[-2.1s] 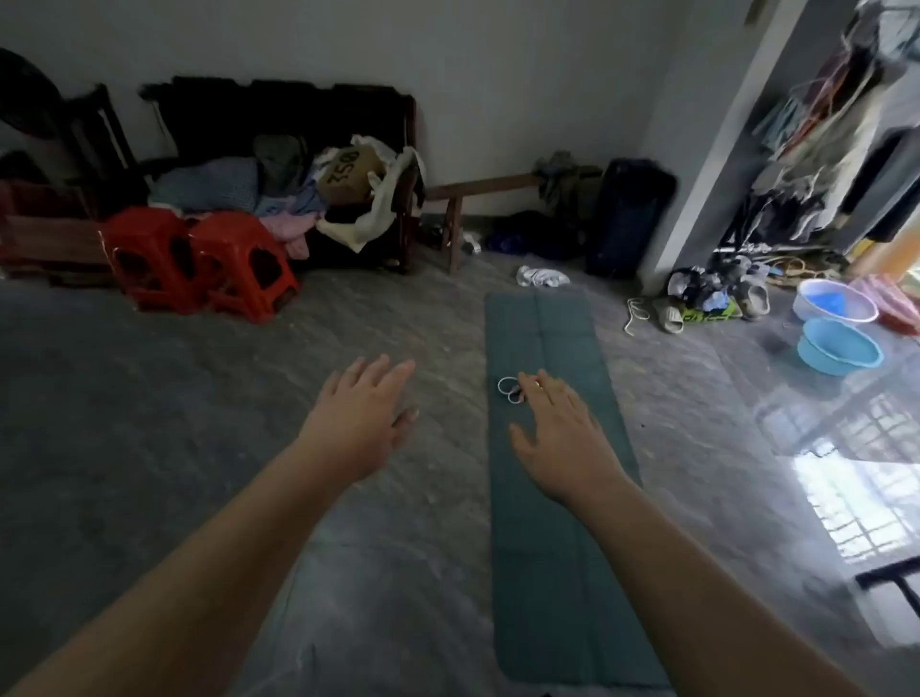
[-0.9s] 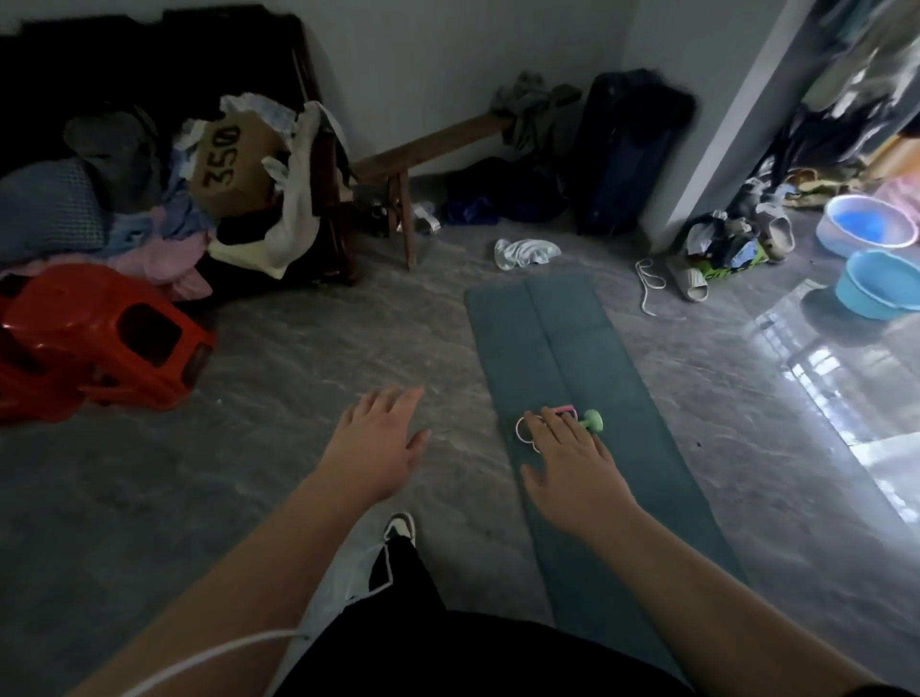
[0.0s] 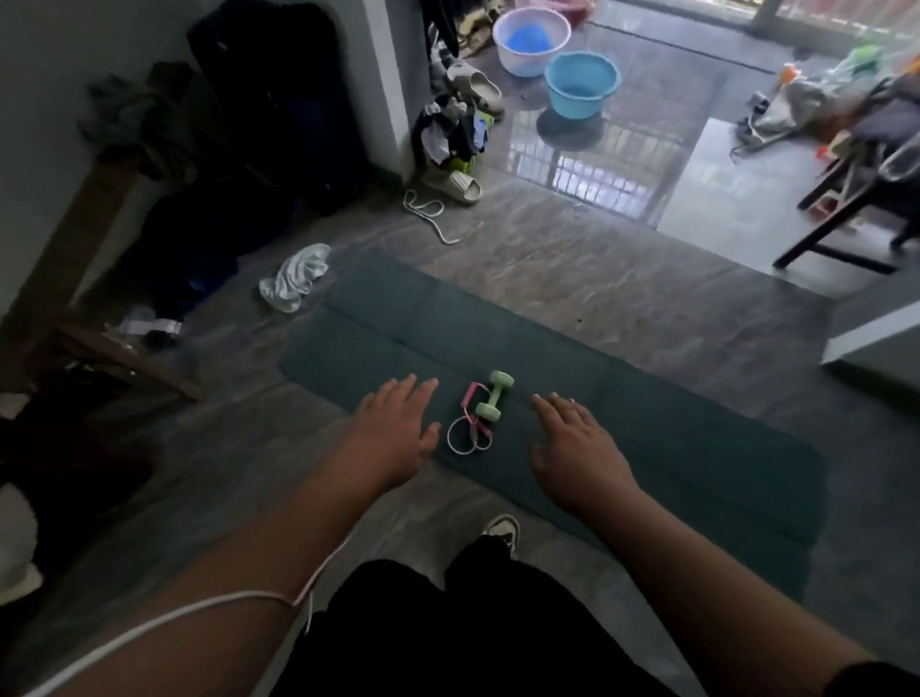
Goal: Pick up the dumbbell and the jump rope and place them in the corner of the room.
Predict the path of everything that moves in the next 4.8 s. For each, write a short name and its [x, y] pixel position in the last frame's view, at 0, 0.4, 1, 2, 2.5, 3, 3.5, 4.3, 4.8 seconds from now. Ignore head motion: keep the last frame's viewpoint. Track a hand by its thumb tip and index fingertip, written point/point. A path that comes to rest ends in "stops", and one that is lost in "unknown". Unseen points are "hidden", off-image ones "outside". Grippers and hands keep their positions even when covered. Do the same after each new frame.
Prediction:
light green dumbbell: [494, 395] [494, 395] [494, 395] [502, 435] [497, 443] [510, 435] [597, 401] outside hidden
pink jump rope: [470, 421] [470, 421] [470, 421] [476, 430] [477, 436] [483, 408] [561, 338] outside outside
left hand: [435, 421]/[429, 373] [461, 388]/[464, 361] [466, 397]/[467, 389] [470, 423]/[469, 406] [474, 424]/[470, 411] [480, 406]/[486, 403] [546, 343]/[558, 322] outside unknown
right hand: [535, 437]/[538, 388] [511, 410]/[517, 382] [495, 399]/[501, 402] [499, 437]/[504, 434] [492, 443]/[497, 441] [508, 437]/[512, 435] [586, 394]/[602, 398] outside unknown

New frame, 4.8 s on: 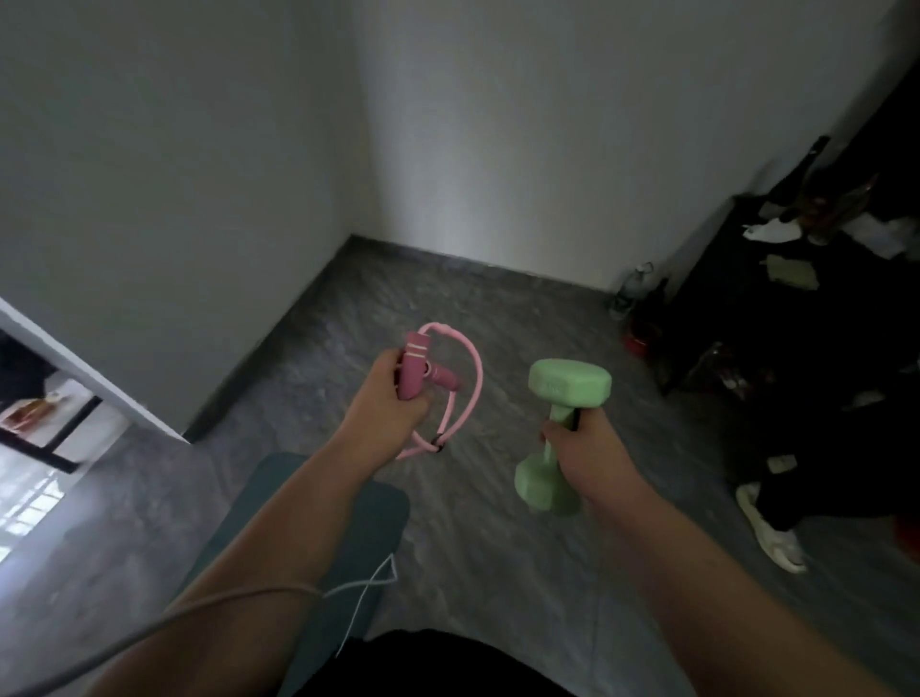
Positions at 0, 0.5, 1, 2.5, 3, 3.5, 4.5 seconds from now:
light green dumbbell: [559, 431] [496, 230] [491, 164] [453, 255] [455, 262] [454, 258] [452, 253]
pink jump rope: [437, 384] [418, 204] [427, 143] [426, 260] [423, 273] [421, 274] [426, 266]
left hand: [419, 402]/[424, 368] [413, 203]/[412, 195] [419, 121]/[423, 138] [419, 253]/[421, 256] [418, 265]/[416, 269] [415, 259]/[400, 272] [422, 263]/[417, 272]
right hand: [550, 425]/[550, 408] [492, 241]/[495, 243] [487, 178]/[492, 174] [457, 268]/[451, 265] [455, 270]/[455, 270] [451, 265]/[456, 266] [437, 272]/[434, 269]

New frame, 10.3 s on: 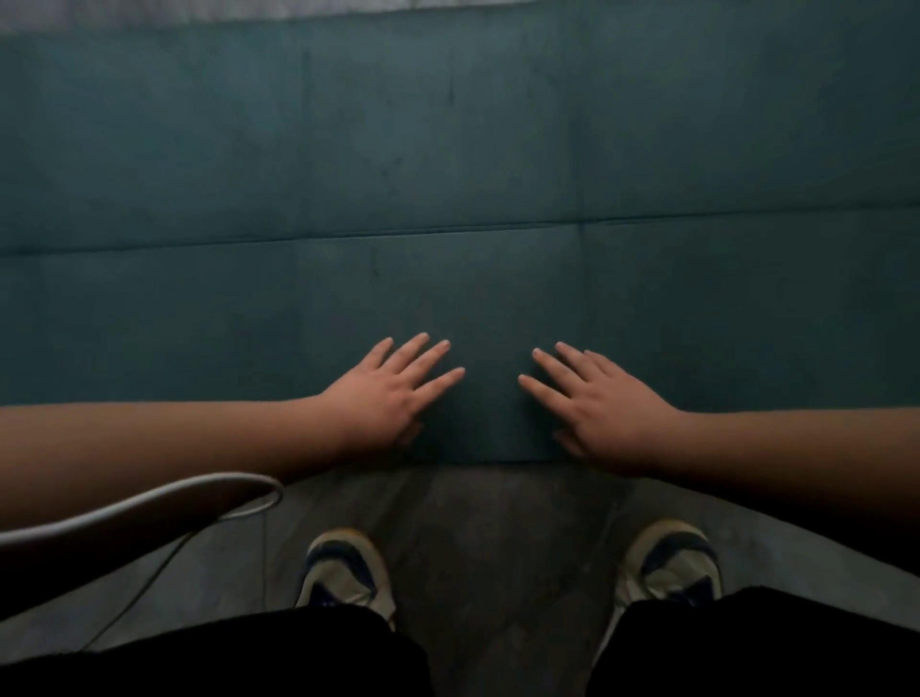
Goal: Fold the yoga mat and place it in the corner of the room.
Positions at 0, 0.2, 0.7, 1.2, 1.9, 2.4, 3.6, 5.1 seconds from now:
teal and green yoga mat: [446, 230] [446, 230] [444, 231] [424, 174] [442, 110] [446, 141] [454, 208] [454, 208]
left hand: [423, 417]/[456, 359] [426, 441]/[454, 375] [444, 444]/[472, 380] [371, 204]/[384, 160] [404, 132]/[413, 30] [423, 177]/[419, 123] [358, 210]/[410, 142] [626, 192]/[665, 119]
right hand: [554, 430]/[529, 372] [538, 463]/[515, 375] [568, 410]/[522, 372] [517, 309]/[451, 265] [508, 106]/[498, 9] [520, 194]/[519, 136] [568, 199]/[501, 138] [720, 218]/[727, 152]

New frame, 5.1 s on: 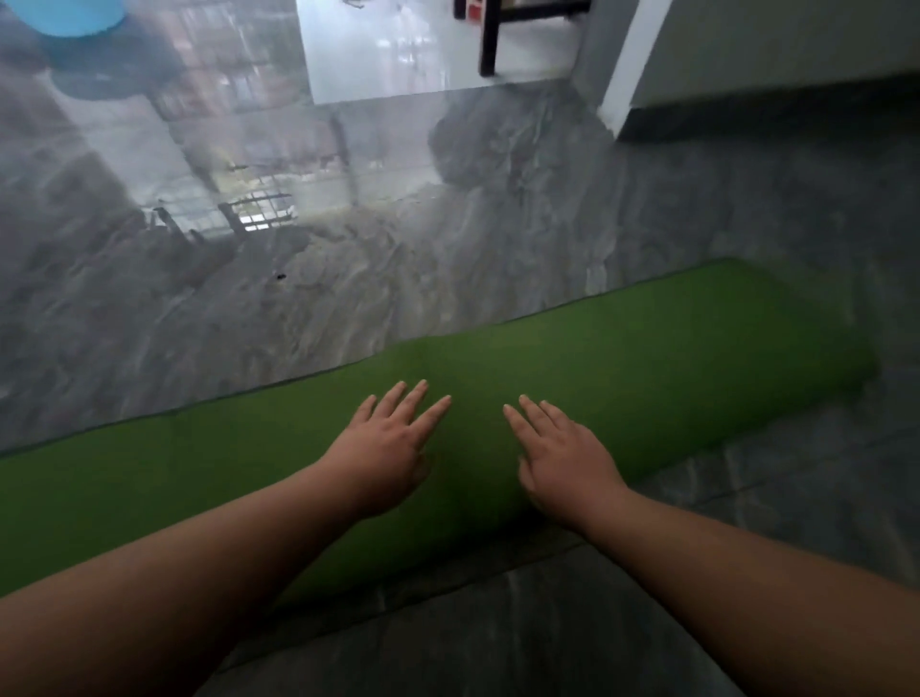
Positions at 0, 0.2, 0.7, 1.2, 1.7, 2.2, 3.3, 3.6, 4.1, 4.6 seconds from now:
teal and green yoga mat: [316, 460] [316, 460] [316, 460] [446, 420] [449, 420] [375, 463] [161, 571] [161, 571] [148, 547] outside
left hand: [435, 448]/[448, 388] [503, 432]/[515, 375] [588, 467]/[609, 418] [578, 464]/[600, 424] [538, 467]/[556, 405] [469, 533]/[475, 474] [356, 573]/[399, 505] [383, 581]/[400, 503] [325, 550]/[303, 468] [15, 571]/outside
right hand: [520, 447]/[508, 395] [572, 434]/[574, 384] [685, 424]/[712, 408] [705, 411]/[728, 403] [696, 422]/[700, 416] [648, 496]/[641, 431] [481, 547]/[465, 472] [497, 518]/[479, 468] [382, 515]/[383, 435] outside

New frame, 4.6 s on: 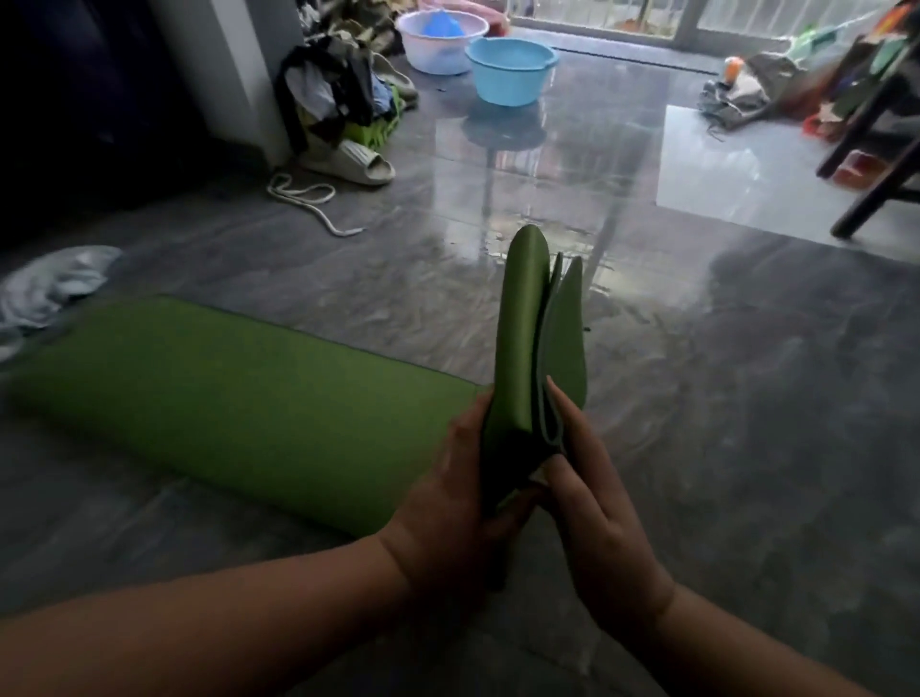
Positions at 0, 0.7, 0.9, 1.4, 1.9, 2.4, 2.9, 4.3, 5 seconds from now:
teal and green yoga mat: [424, 417] [684, 477] [757, 519] [618, 467] [524, 458] [476, 469] [466, 469] [466, 469] [540, 393]
left hand: [540, 476]/[499, 371] [790, 533]/[809, 422] [869, 581]/[872, 462] [639, 471]/[655, 420] [470, 513]/[494, 472] [443, 529]/[456, 478] [452, 530]/[457, 483] [319, 519]/[350, 468] [398, 446]/[423, 385]
right hand: [546, 460]/[547, 389] [860, 521]/[875, 460] [912, 566]/[919, 493] [655, 550]/[672, 479] [607, 672]/[591, 552] [605, 673]/[574, 565] [599, 568]/[618, 514] [474, 584]/[452, 507] [585, 520]/[595, 422]

